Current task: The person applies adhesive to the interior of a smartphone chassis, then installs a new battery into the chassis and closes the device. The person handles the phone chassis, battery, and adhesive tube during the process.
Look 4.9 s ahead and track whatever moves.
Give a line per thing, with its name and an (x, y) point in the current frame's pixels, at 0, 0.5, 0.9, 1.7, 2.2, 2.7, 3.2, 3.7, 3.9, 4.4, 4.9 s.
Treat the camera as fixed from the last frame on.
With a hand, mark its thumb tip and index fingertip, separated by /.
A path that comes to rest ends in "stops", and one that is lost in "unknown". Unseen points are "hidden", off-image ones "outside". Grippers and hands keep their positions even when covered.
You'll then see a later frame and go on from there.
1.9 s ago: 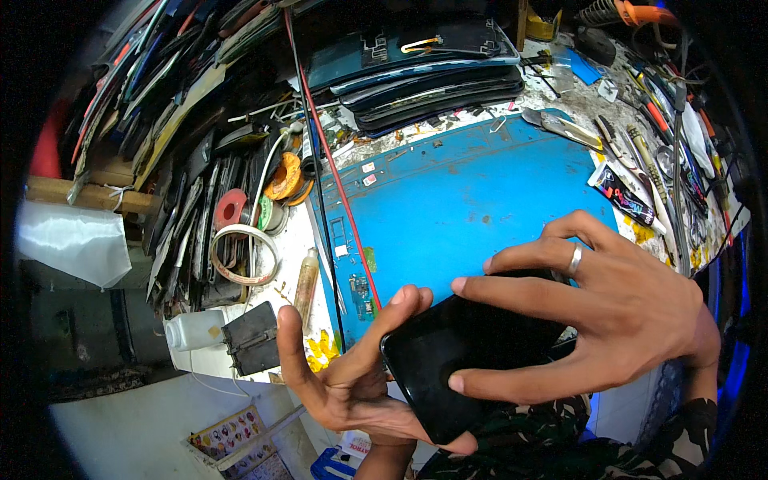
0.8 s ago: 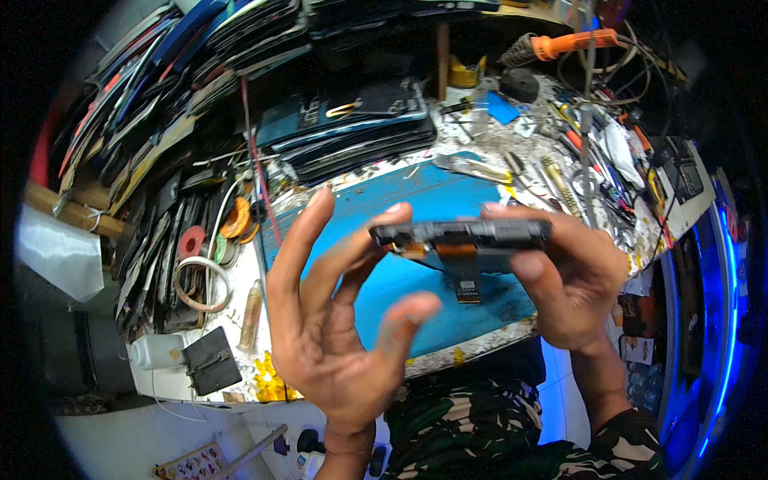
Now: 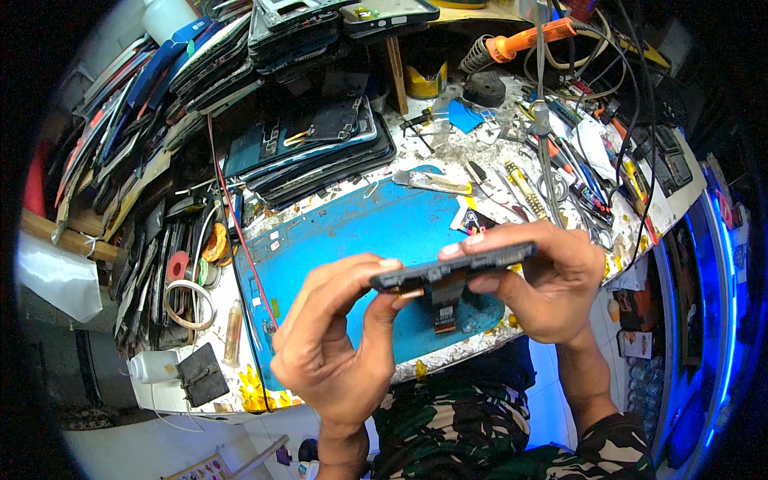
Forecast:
black smartphone: (451, 274) (452, 352) (446, 357) (451, 353) (427, 347) (361, 333) (409, 355) (413, 360) stops
left hand: (393, 292)/(376, 269) (434, 391)/(419, 392) (453, 445)/(432, 427) (462, 465)/(394, 433) (413, 431)/(324, 376) (296, 384)/(304, 276) (322, 328)/(419, 277) (336, 376)/(441, 359) outside/(398, 438) (423, 455)/(393, 454) (420, 467)/(392, 464)
right hand: (466, 290)/(466, 239) (481, 443)/(491, 406) (475, 452)/(481, 423) (483, 450)/(528, 418) (454, 346)/(487, 291) (458, 413)/(475, 362) (462, 440)/(463, 412) (460, 435)/(457, 422) (464, 438)/(463, 426) (464, 436)/(459, 434) (472, 432)/(455, 439)

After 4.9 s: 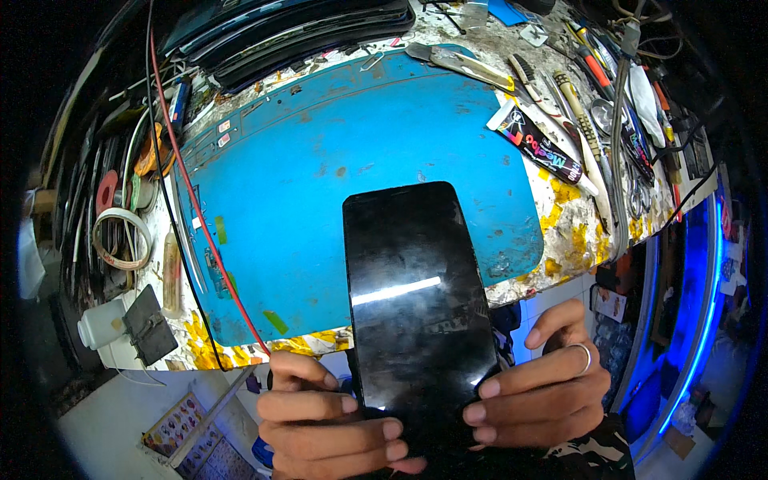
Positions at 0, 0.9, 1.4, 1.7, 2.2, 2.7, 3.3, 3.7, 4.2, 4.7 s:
black smartphone: (418, 312) (424, 309) (422, 308) (421, 307) (419, 310) (415, 318) (405, 346) (400, 342) (401, 340) (408, 344)
left hand: (423, 453)/(389, 453) (421, 447)/(405, 451) (437, 450)/(382, 460) (419, 453)/(367, 467) (418, 455)/(382, 454) (408, 470)/(355, 452) (421, 479)/(344, 438) (408, 457)/(367, 452) (421, 468)/(377, 464) (419, 459)/(375, 457)
right hand: (497, 419)/(478, 431) (472, 424)/(466, 438) (477, 422)/(451, 445) (474, 422)/(446, 442) (488, 418)/(490, 435) (493, 386)/(486, 372) (484, 417)/(476, 429) (439, 416)/(431, 399) (459, 405)/(438, 414) (432, 430)/(416, 426)

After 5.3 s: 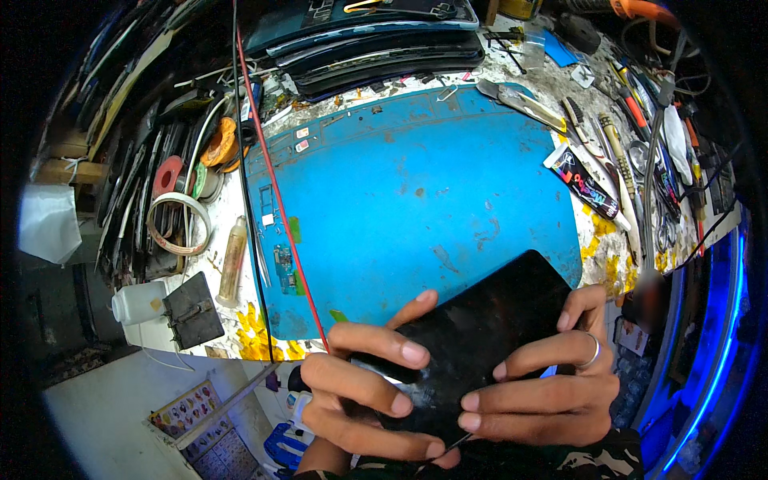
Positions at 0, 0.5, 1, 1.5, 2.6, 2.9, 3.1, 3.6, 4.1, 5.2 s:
black smartphone: (468, 344) (457, 338) (456, 338) (457, 334) (463, 329) (461, 331) (460, 328) (460, 335) (470, 318) (513, 315)
left hand: (468, 445)/(431, 452) (435, 450)/(389, 439) (417, 463)/(374, 439) (392, 459)/(362, 433) (356, 442)/(328, 413) (376, 451)/(345, 421) (382, 451)/(351, 418) (416, 450)/(377, 424) (484, 425)/(405, 350) (455, 334)/(454, 322)
right hand: (489, 419)/(472, 420) (499, 384)/(499, 375) (508, 375)/(518, 352) (511, 367)/(523, 346) (552, 338)/(570, 308) (542, 341)/(560, 312) (534, 346)/(546, 323) (496, 378)/(507, 357) (494, 338)/(502, 295) (562, 389)/(587, 329)

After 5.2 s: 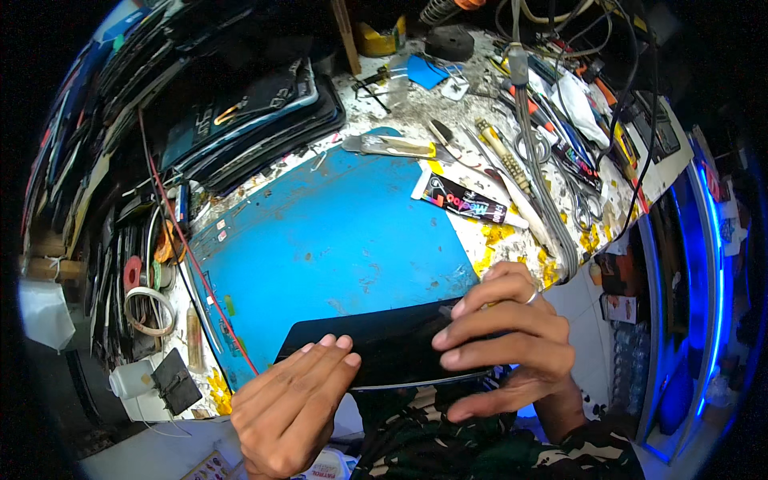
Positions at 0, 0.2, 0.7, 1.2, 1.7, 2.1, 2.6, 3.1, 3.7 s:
black smartphone: (390, 346) (392, 348) (392, 342) (385, 346) (380, 345) (380, 344) (376, 344) (366, 346) (365, 346)
left hand: (348, 369)/(345, 359) (353, 367)/(350, 360) (355, 361)/(353, 356) (342, 394)/(283, 359) (344, 391)/(279, 358) (351, 397)/(274, 356) (362, 391)/(271, 362) (365, 402)/(275, 369) (349, 392)/(302, 384)
right hand: (462, 404)/(465, 345) (442, 388)/(448, 359) (446, 377)/(455, 355) (431, 383)/(432, 352) (425, 381)/(427, 362) (408, 383)/(411, 364) (412, 378)/(415, 359) (403, 386)/(397, 371) (395, 393)/(392, 378)

